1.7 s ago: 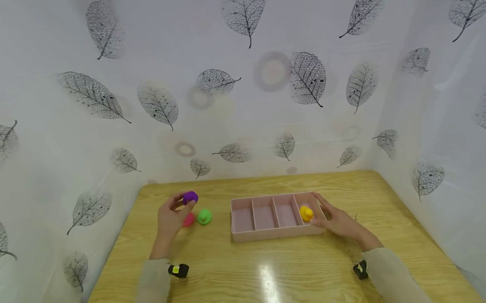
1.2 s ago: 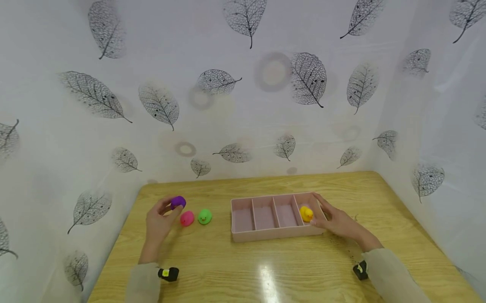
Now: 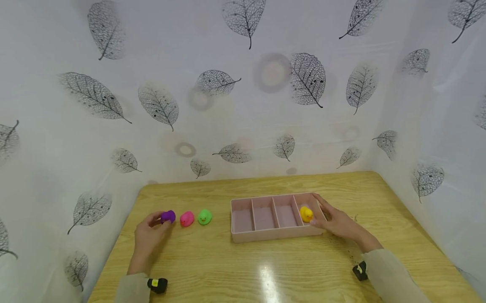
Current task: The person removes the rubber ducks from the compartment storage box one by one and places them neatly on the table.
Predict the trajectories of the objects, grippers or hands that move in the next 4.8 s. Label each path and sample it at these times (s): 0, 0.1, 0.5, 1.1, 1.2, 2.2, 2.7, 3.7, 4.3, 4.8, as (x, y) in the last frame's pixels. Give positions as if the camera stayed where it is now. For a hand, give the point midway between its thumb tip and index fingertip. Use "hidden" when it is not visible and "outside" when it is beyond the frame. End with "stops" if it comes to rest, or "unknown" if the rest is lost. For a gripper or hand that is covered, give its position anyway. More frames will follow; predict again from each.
left hand: (167, 217) (168, 218) (169, 220) (170, 222) (170, 223) (167, 215) (176, 209) (209, 201) (226, 198) (241, 198)

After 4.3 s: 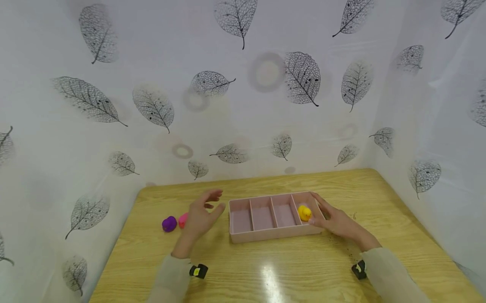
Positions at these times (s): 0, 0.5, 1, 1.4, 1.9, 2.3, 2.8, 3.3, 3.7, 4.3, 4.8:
left hand: (223, 198) (238, 198) (254, 201) (268, 201) (280, 204) (289, 203) (296, 204) (301, 205) (308, 206) (308, 212) (307, 214)

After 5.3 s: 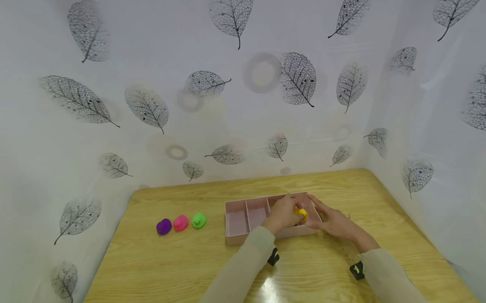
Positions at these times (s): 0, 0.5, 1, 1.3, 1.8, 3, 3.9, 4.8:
yellow rubber duck: (301, 214) (302, 211) (300, 204) (295, 199) (285, 194) (259, 188) (237, 192) (208, 195)
left hand: (302, 215) (305, 211) (301, 202) (296, 199) (288, 193) (261, 188) (238, 192) (207, 195)

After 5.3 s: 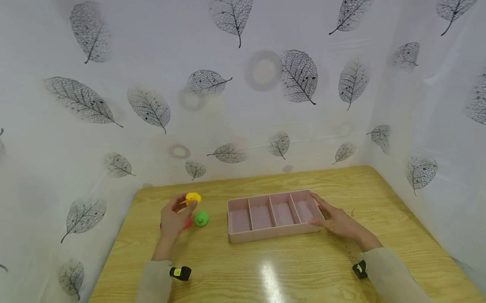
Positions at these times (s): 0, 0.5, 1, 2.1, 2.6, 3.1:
yellow rubber duck: (193, 199) (177, 203) (159, 206) (149, 220) (151, 224) (153, 227)
left hand: (192, 199) (176, 203) (157, 206) (146, 221) (148, 225) (151, 227)

